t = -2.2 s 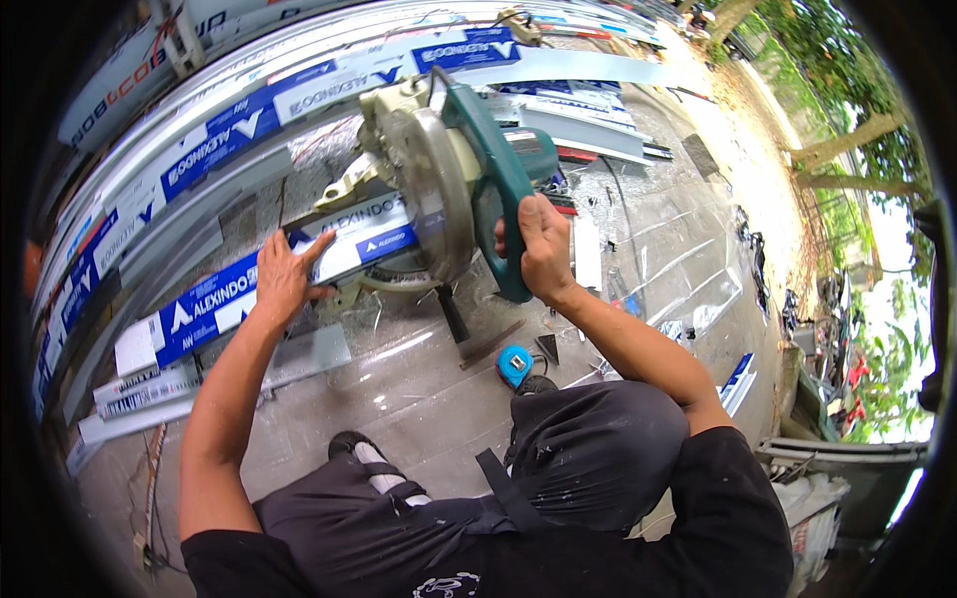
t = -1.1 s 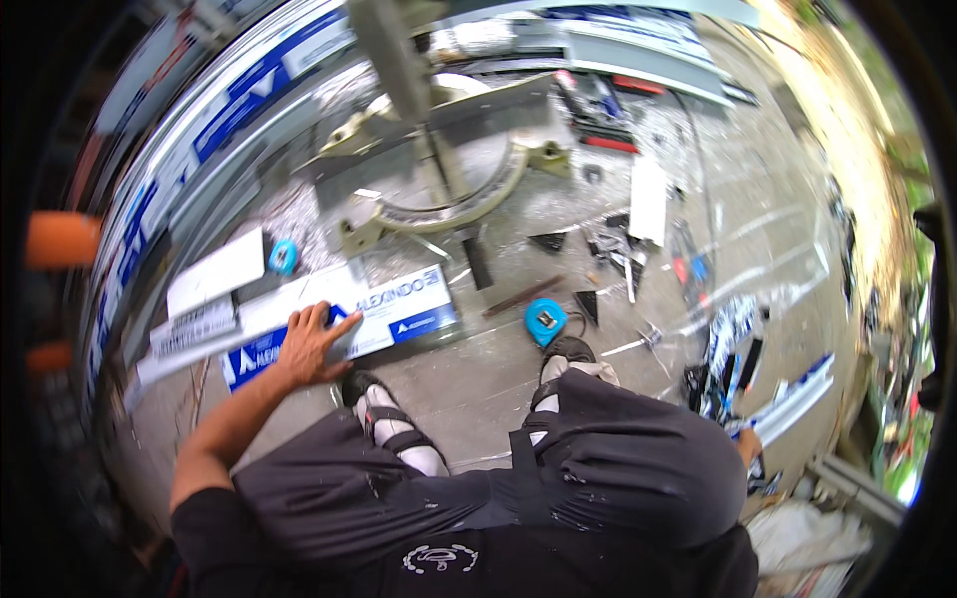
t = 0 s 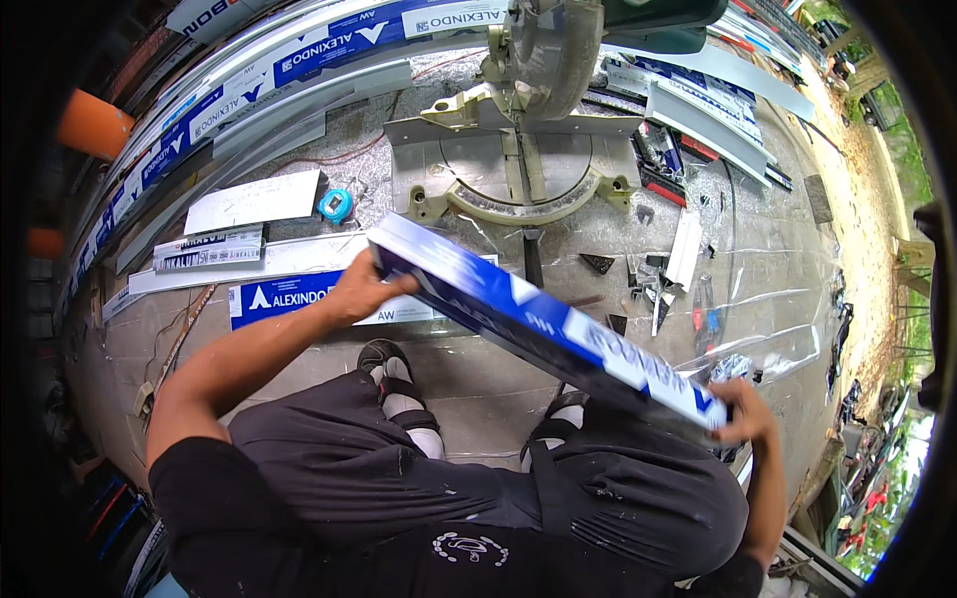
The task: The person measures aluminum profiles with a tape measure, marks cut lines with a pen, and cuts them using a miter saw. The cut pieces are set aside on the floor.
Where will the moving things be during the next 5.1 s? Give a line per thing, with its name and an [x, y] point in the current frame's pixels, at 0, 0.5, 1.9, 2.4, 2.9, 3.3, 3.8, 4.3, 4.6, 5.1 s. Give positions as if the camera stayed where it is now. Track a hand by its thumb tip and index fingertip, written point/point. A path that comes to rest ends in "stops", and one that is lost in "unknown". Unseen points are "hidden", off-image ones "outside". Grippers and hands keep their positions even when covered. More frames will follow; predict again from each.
short blue-and-white wrapped aluminum profile: [546, 321] [414, 262] [403, 270] [408, 271] [406, 267] [406, 267] [409, 262] [423, 254] [408, 222] [373, 168]
blue and pink tape measure: [578, 332] [578, 332] [624, 215] [608, 193] [606, 196] [605, 197] [601, 200] [658, 293] [665, 343] [665, 334]
left hand: [419, 284]/[416, 252] [264, 292]/[262, 304] [268, 283]/[274, 290] [245, 292]/[249, 300] [242, 290]/[249, 301] [243, 289]/[253, 303] [236, 285]/[226, 279] [431, 314]/[444, 230] [401, 269]/[439, 204] [384, 210]/[418, 154]
right hand: [713, 438]/[701, 409] [526, 221]/[524, 202] [628, 223]/[621, 200] [618, 201]/[607, 183] [610, 200]/[603, 184] [613, 200]/[604, 186] [603, 202]/[594, 190] [643, 302]/[664, 277] [669, 332]/[696, 307] outside

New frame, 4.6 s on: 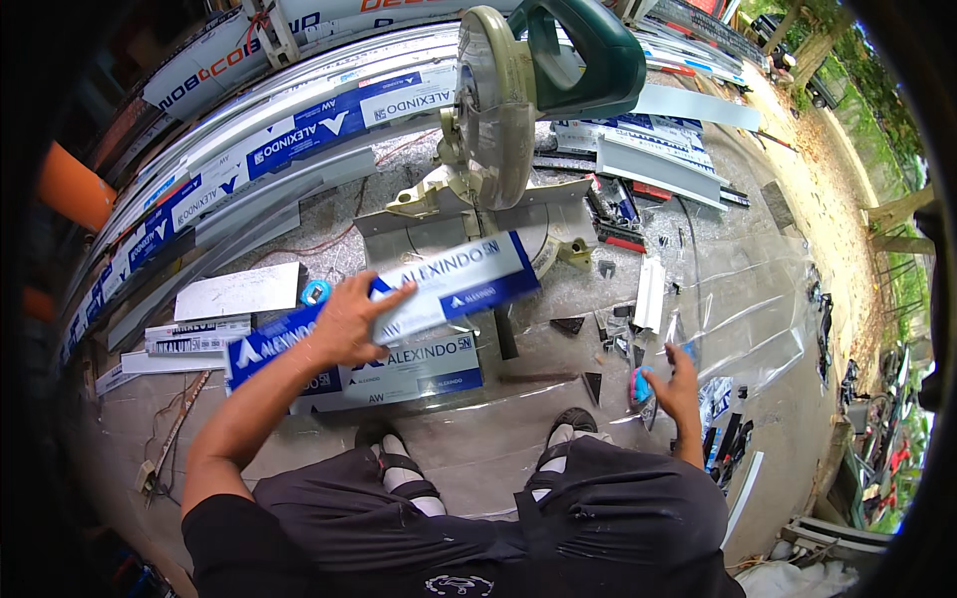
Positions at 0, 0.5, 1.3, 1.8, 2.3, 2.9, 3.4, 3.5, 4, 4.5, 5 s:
short blue-and-white wrapped aluminum profile: [386, 311] [354, 261] stops
miter saw with green handle: [516, 105] [516, 105] [508, 166] [508, 176] [509, 175] [507, 178] [506, 184] [509, 178] [510, 182] [517, 192] [518, 185]
left hand: [385, 353]/[413, 291] [363, 298]/[388, 242] [378, 287]/[392, 236] [377, 287]/[391, 236] [378, 288]/[391, 238] [378, 287]/[391, 237] [376, 288]/[391, 238] [376, 288]/[390, 237] [378, 289]/[389, 237] [371, 289]/[385, 236] [359, 293]/[374, 233]
right hand: [645, 373]/[667, 345] [680, 28]/[661, 30] [613, 95]/[596, 147] [621, 130]/[590, 171] [621, 128]/[591, 171] [619, 135]/[590, 178] [617, 145]/[586, 184] [618, 137]/[589, 178] [617, 141]/[587, 179] [603, 176]/[578, 211] [575, 219]/[561, 249]

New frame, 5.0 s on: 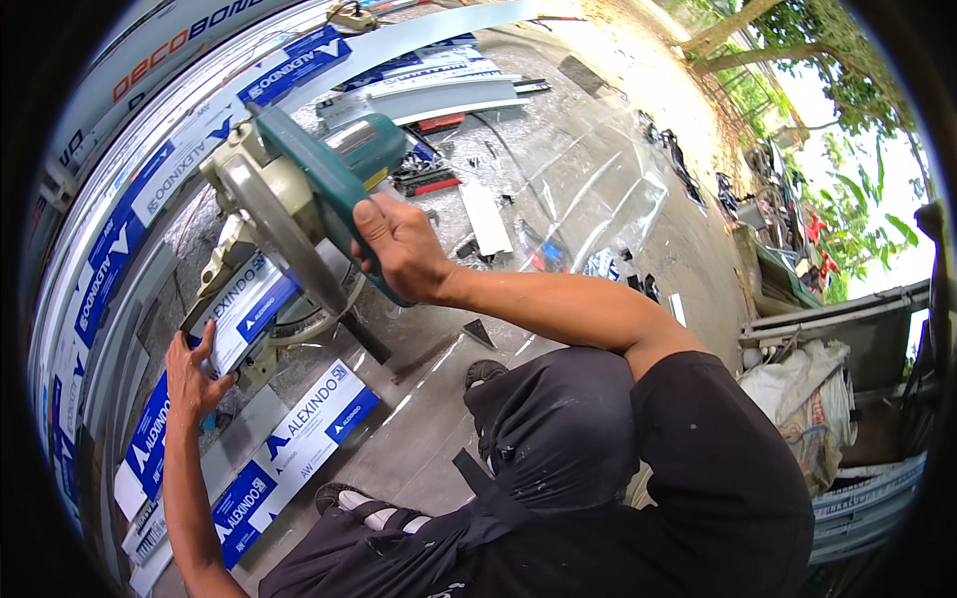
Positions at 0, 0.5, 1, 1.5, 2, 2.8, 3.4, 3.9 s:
short blue-and-white wrapped aluminum profile: [284, 460] [284, 460] [284, 460] [284, 460] [284, 460] hidden [163, 458] [142, 468]
short blue-and-white wrapped aluminum profile: [205, 363] [208, 361] [202, 363] [202, 368] [245, 453] [225, 405] [150, 398] [138, 398]
miter saw with green handle: [292, 202] [290, 192] [291, 204] [287, 185] [251, 122] stops
left hand: [228, 388]/[206, 324] [230, 383]/[208, 324] [236, 378]/[215, 321] [238, 374]/[219, 317] [274, 483]/[247, 422] unknown
right hand: [356, 206]/[362, 240] [345, 136]/[348, 196] [367, 128]/[359, 185] [349, 74]/[347, 138] [409, 414]/[375, 400] [378, 431]/[335, 359] [332, 455]/[264, 404] [349, 470]/[261, 418]

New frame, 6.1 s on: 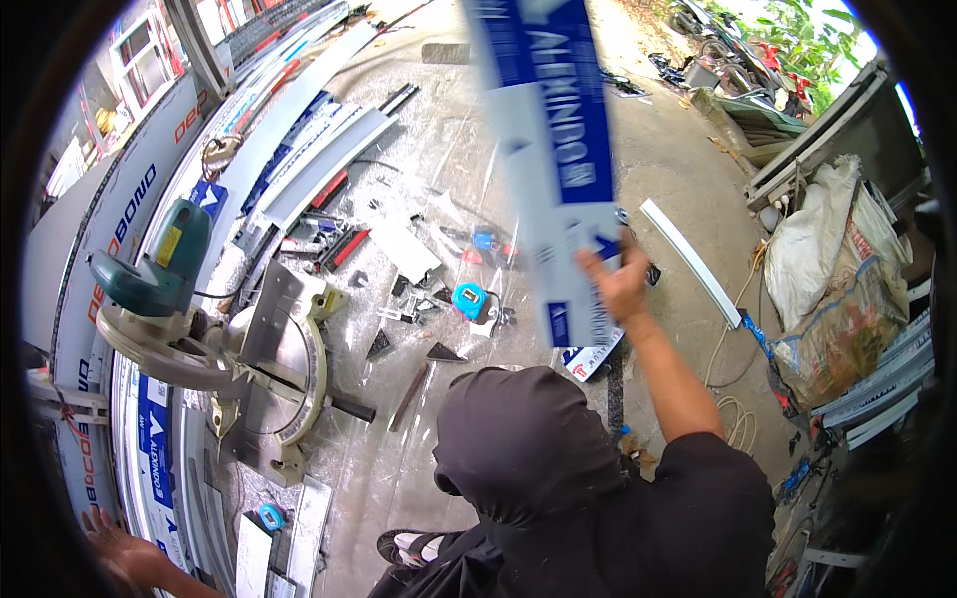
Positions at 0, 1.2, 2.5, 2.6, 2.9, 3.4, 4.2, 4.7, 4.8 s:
short blue-and-white wrapped aluminum profile: [519, 187] [687, 249] hidden hidden hidden [633, 242] stops
short blue-and-white wrapped aluminum profile: [565, 157] [674, 236] hidden hidden hidden [626, 239] stops
long blue-and-white wrapped aluminum profile: [156, 441] [163, 446] [201, 581] outside [270, 563] [267, 499] [266, 421] stops
blue and pink tape measure: [471, 302] [471, 302] [471, 302] [471, 302] [471, 302] [471, 302] [471, 302] [462, 303] [435, 319]
right hand: [578, 256]/[588, 238] [685, 261]/[702, 253] [404, 99]/[292, 164] [385, 142]/[329, 174] [356, 231]/[341, 254] [335, 268]/[331, 270] [441, 324]/[434, 309] [455, 324]/[461, 282] [424, 341]/[436, 297]

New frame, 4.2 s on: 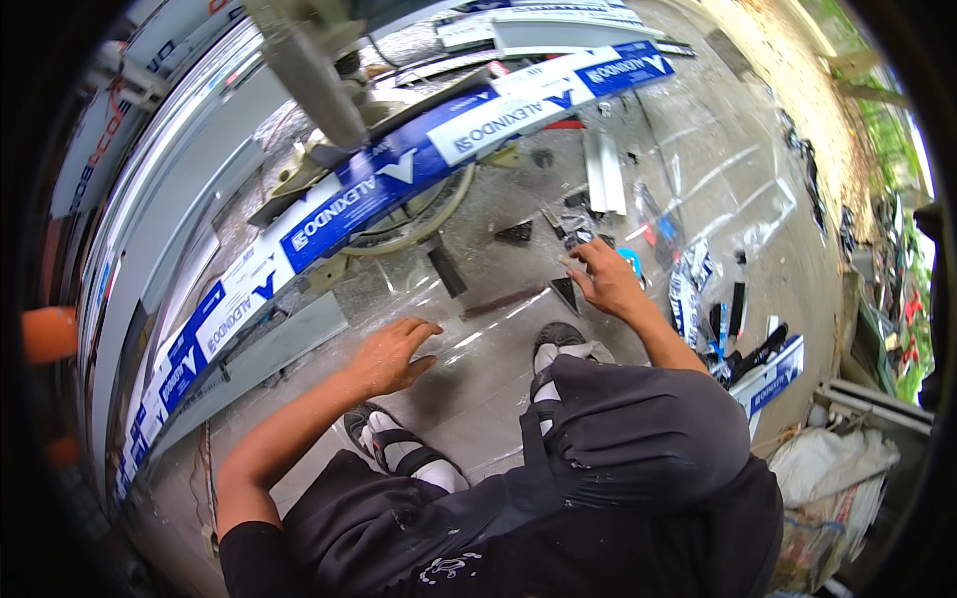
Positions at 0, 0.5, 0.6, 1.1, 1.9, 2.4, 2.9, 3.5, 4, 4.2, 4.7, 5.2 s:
blue and pink tape measure: [630, 265] [620, 266] [601, 263] [373, 351] [365, 330] [250, 339] [238, 306] [263, 280] [268, 285] stops
thin brown marking pen: [501, 302] [501, 302] [501, 302] [473, 298] [412, 288] [548, 145] [629, 74] [645, 66] [466, 104] [439, 110] [443, 116] [442, 118]
left hand: [430, 363]/[435, 334] [491, 337]/[488, 302] [503, 314]/[497, 285] [386, 311]/[389, 314] [384, 315]/[370, 308] [267, 334]/[253, 336] [253, 297]/[243, 300] [282, 272]/[266, 277] [284, 277]/[270, 282] stops
right hand: [579, 261]/[584, 243] [594, 273]/[628, 246] [569, 269]/[609, 242] [509, 315]/[499, 305] [388, 343]/[395, 333] [532, 125]/[531, 128] [596, 75]/[598, 83] [625, 71]/[631, 83] [435, 122]/[426, 128] [414, 151]/[405, 144] [424, 161]/[422, 154] [423, 164]/[422, 155]

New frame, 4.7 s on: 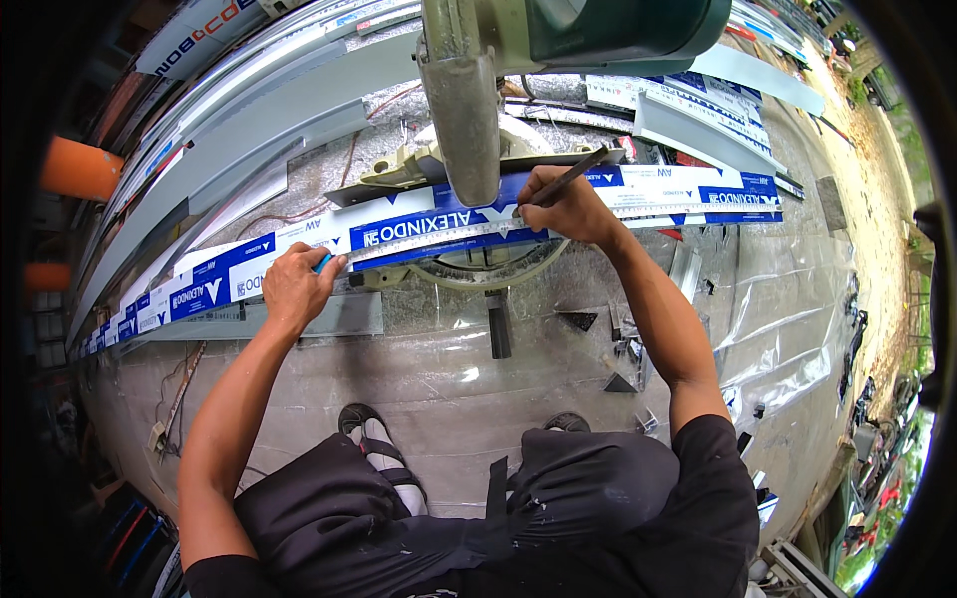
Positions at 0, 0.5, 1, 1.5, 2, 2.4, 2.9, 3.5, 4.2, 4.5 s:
long blue-and-white wrapped aluminum profile: [410, 230] [410, 230] [410, 230] [410, 230] [410, 230] [410, 230] [410, 230] [410, 230] [390, 223] [388, 227]
blue and pink tape measure: [323, 262] [323, 262] [325, 262] [324, 262] [326, 257] [326, 254] [343, 311] [390, 353] [359, 305] [359, 305]
thin brown marking pen: [564, 179] [562, 181] [563, 183] [563, 182] [575, 179] [685, 225] [688, 275] [541, 374] [516, 396] [516, 396]
left hand: [340, 261]/[326, 259] [340, 262]/[327, 259] [341, 264]/[326, 256] [341, 262]/[326, 255] [341, 260]/[324, 252] [342, 256]/[324, 248] [365, 319]/[345, 310] [406, 332]/[377, 261] [371, 267]/[334, 181] [380, 262]/[346, 176]
right hand: [526, 216]/[526, 207] [524, 217]/[527, 208] [526, 217]/[527, 209] [523, 218]/[528, 209] [534, 199]/[534, 193] [674, 185]/[673, 172] [693, 225]/[668, 233] [540, 382]/[534, 367] [541, 381]/[528, 354] [790, 124]/[790, 88]

